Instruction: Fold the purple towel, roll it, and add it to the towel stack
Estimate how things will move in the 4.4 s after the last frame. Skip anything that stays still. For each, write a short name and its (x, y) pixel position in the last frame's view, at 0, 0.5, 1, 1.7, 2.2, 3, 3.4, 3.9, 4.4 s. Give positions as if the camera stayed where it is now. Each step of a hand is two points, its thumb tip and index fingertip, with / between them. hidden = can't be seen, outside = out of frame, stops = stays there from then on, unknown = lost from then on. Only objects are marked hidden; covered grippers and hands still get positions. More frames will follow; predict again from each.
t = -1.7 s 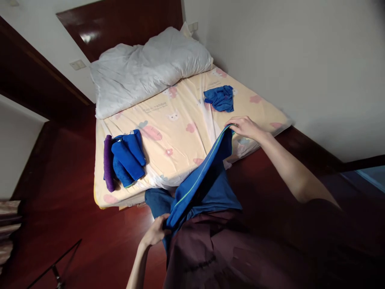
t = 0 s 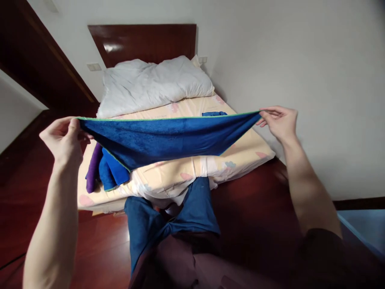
blue towel with green trim: (170, 140) (178, 157) (180, 162) (178, 157) stops
left hand: (79, 118)/(80, 120) (129, 133)/(129, 134) (143, 134)/(142, 142) (176, 143)/(174, 139) (160, 140)/(157, 141) (173, 145)/(169, 139) (182, 157)/(180, 149) (162, 165)/(157, 158) (158, 166)/(152, 160)
right hand: (258, 111)/(259, 112) (218, 123)/(218, 124) (212, 134)/(211, 135) (177, 139)/(176, 135) (194, 138)/(197, 134) (187, 139)/(187, 133) (179, 155)/(177, 149) (202, 155)/(202, 148) (210, 156)/(211, 149)

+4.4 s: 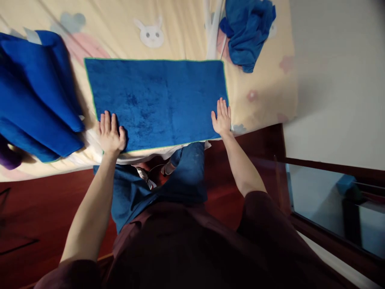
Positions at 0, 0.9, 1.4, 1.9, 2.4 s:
left hand: (125, 127)/(112, 112) (116, 150)/(104, 136) (120, 178)/(111, 168) (125, 183)/(127, 176) (127, 183)/(129, 176)
right hand: (213, 111)/(217, 99) (216, 123)/(222, 112) (187, 164)/(185, 160) (172, 153)/(172, 148) (173, 145)/(171, 146)

